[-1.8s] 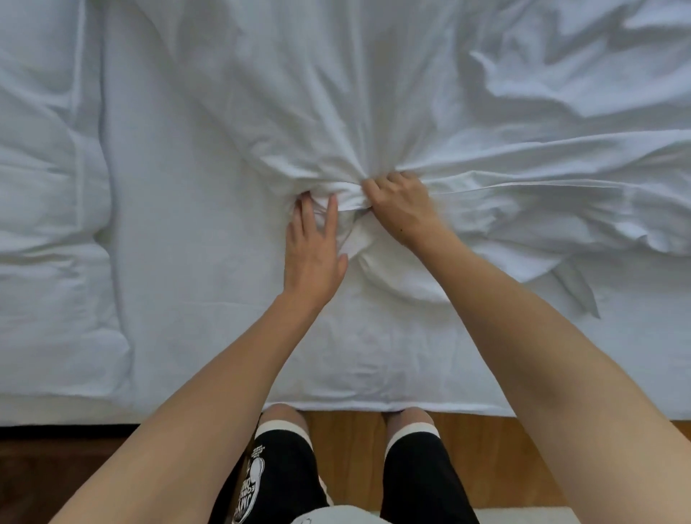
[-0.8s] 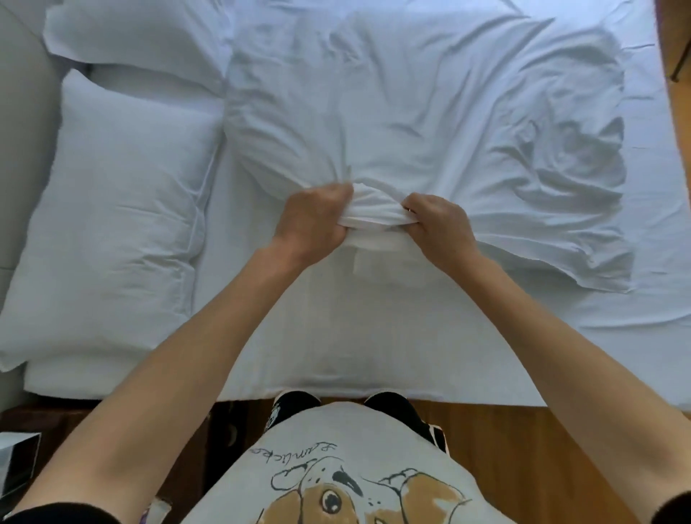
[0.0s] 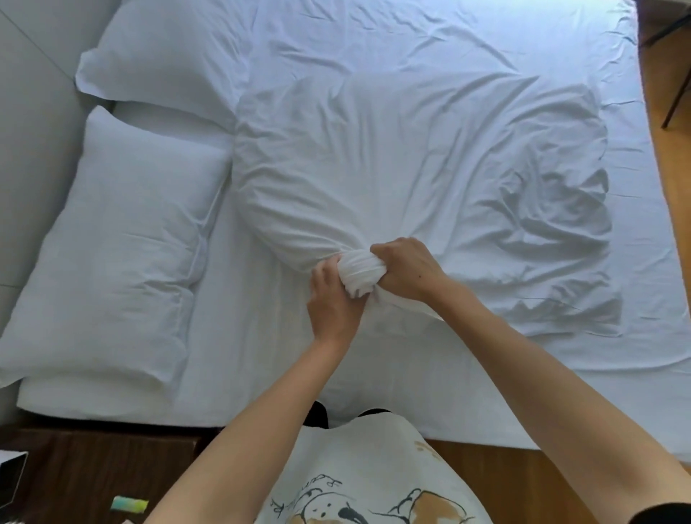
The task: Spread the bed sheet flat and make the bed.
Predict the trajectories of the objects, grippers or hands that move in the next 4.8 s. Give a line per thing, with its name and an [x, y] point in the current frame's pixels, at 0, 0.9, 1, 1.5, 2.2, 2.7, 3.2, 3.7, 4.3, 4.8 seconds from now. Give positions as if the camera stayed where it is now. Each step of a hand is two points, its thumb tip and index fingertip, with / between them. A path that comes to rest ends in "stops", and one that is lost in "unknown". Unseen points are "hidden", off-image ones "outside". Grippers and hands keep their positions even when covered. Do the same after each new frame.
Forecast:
white duvet: [432, 189] [425, 203] [431, 211] [423, 247] [425, 264] [423, 270] [382, 267] [374, 276] [366, 291] [343, 286]
left hand: [369, 284]/[339, 258] [285, 189]/[289, 182] [293, 209]/[293, 201] [321, 290]/[296, 286] [235, 253]/[216, 278] [252, 249]/[204, 256] [267, 275]/[249, 290] [139, 249]/[120, 264] [170, 258]/[143, 280] [221, 280]/[200, 282]
right hand: [379, 271]/[388, 268] [437, 203]/[487, 194] [416, 237]/[432, 206] [351, 280]/[363, 282] [385, 246]/[410, 246] [261, 289]/[259, 191] [254, 259]/[278, 259] [354, 210]/[389, 212] [183, 290]/[202, 247] [163, 266]/[218, 258]

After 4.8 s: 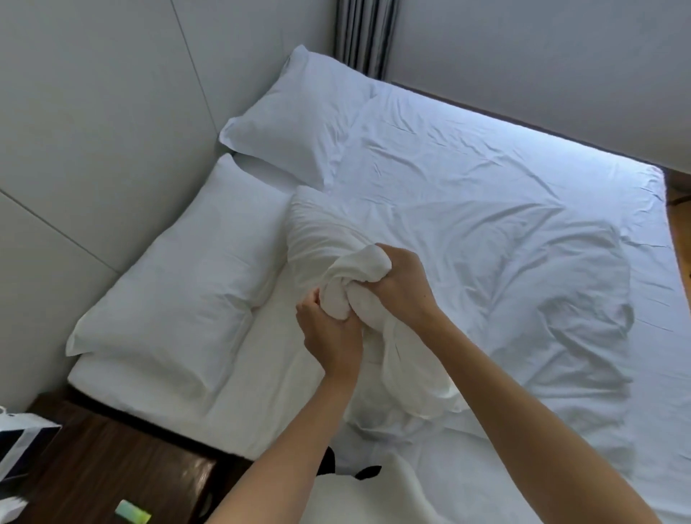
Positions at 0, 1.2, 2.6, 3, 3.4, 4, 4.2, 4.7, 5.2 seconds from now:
white duvet: [459, 319] [428, 304] [376, 325] [345, 260] [373, 317] [395, 311] [398, 303] [387, 276] [363, 296]
left hand: [352, 296]/[329, 294] [275, 182]/[253, 201] [190, 333]/[186, 325] [89, 94]/[92, 83] [157, 240]/[162, 239] [277, 307]/[282, 290] [278, 221]/[282, 221] [291, 128]/[283, 102] [278, 361]/[279, 335]
right hand: [351, 269]/[368, 276] [554, 236]/[561, 248] [378, 267]/[397, 271] [463, 108]/[505, 133] [398, 269]/[403, 268] [363, 313]/[372, 311] [382, 235]/[388, 235] [345, 133]/[351, 94] [337, 377]/[335, 348]

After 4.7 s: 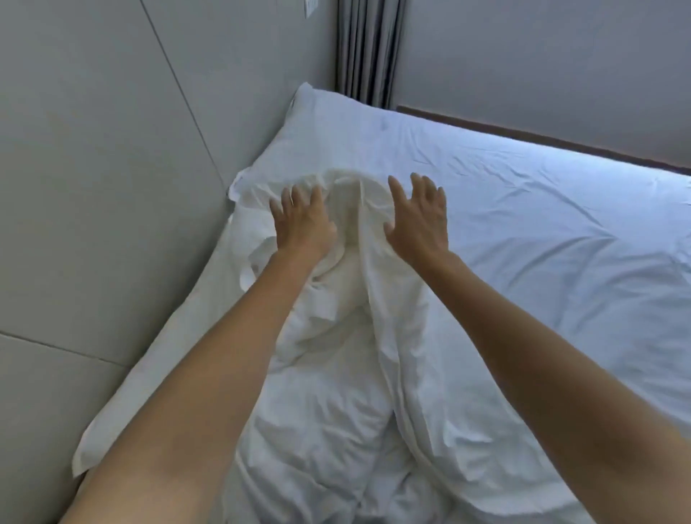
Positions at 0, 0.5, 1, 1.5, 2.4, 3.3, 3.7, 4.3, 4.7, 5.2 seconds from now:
white duvet: [443, 367] [408, 377] [408, 377] [379, 410] [383, 401] [364, 405] [338, 395] [331, 398] [346, 403] [345, 410]
left hand: [325, 218]/[312, 186] [323, 490]/[319, 450] outside/[252, 510] [256, 486]/[237, 493] [233, 509]/[220, 502] [233, 402]/[231, 393] [181, 415]/[156, 388] [209, 461]/[194, 452] [233, 414]/[208, 399] [165, 456]/[148, 441]
right hand: [391, 219]/[396, 174] [396, 505]/[388, 462] outside/[374, 498] [394, 522]/[390, 520] outside [260, 480]/[258, 478] [234, 479]/[250, 452] [330, 521]/[336, 512] outside [385, 463]/[391, 459]

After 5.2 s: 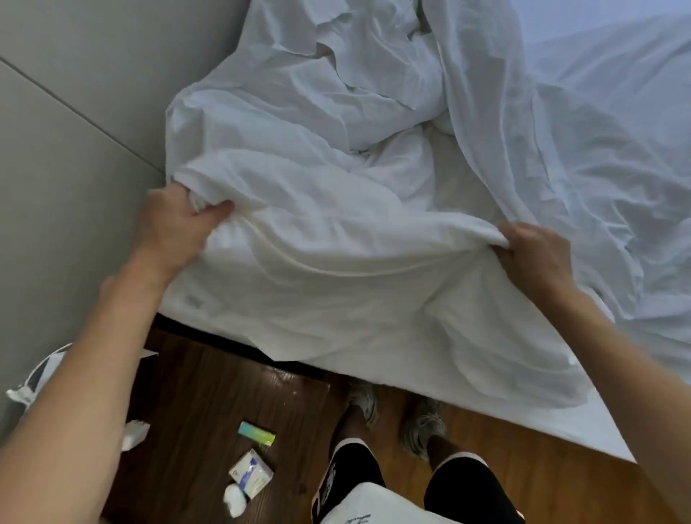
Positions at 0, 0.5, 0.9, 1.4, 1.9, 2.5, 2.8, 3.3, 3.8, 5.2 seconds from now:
white duvet: [432, 205] [413, 185] [399, 182] [388, 203] [439, 188] [439, 188] [439, 188] outside outside outside
left hand: [236, 202]/[210, 196] [253, 203]/[207, 159] [290, 272]/[255, 276] [182, 318]/[161, 321] [386, 329]/[364, 288] [625, 360]/[606, 315] [579, 319]/[611, 282] [637, 263]/[617, 260] outside outside
right hand: [498, 243]/[503, 241] [398, 246]/[434, 194] [398, 259]/[429, 213] [406, 257]/[404, 240] [477, 327]/[481, 297] outside outside outside outside outside

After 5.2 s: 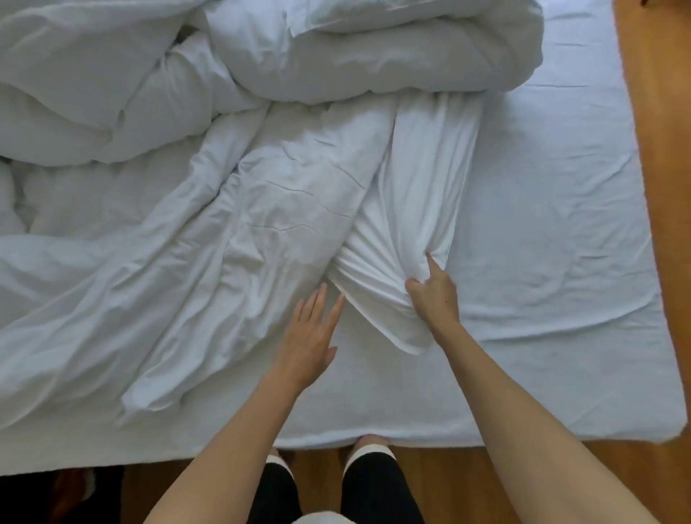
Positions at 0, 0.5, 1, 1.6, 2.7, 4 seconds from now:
white duvet: [238, 173] [339, 228] [332, 435] outside outside [631, 252]
left hand: [336, 353]/[337, 294] [435, 426]/[439, 370] [502, 487]/[520, 510] outside outside outside
right hand: [414, 282]/[425, 250] [565, 506]/[542, 483] outside/[661, 523] outside outside outside

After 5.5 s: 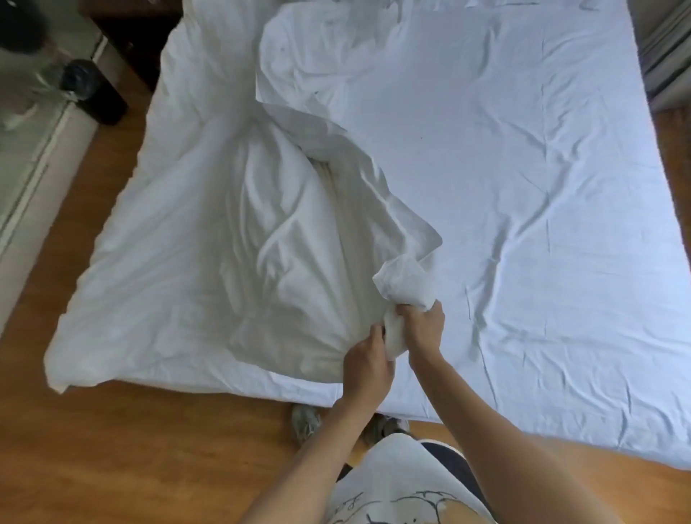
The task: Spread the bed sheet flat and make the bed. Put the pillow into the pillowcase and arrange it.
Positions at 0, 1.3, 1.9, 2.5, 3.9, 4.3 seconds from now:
white duvet: [254, 205] outside outside [355, 229] stops
left hand: [394, 356]/[388, 339] outside outside outside [282, 472]/[273, 451] [141, 416]/[150, 393]
right hand: [402, 309]/[405, 304] outside outside outside [384, 380]/[380, 366] [232, 387]/[248, 360]

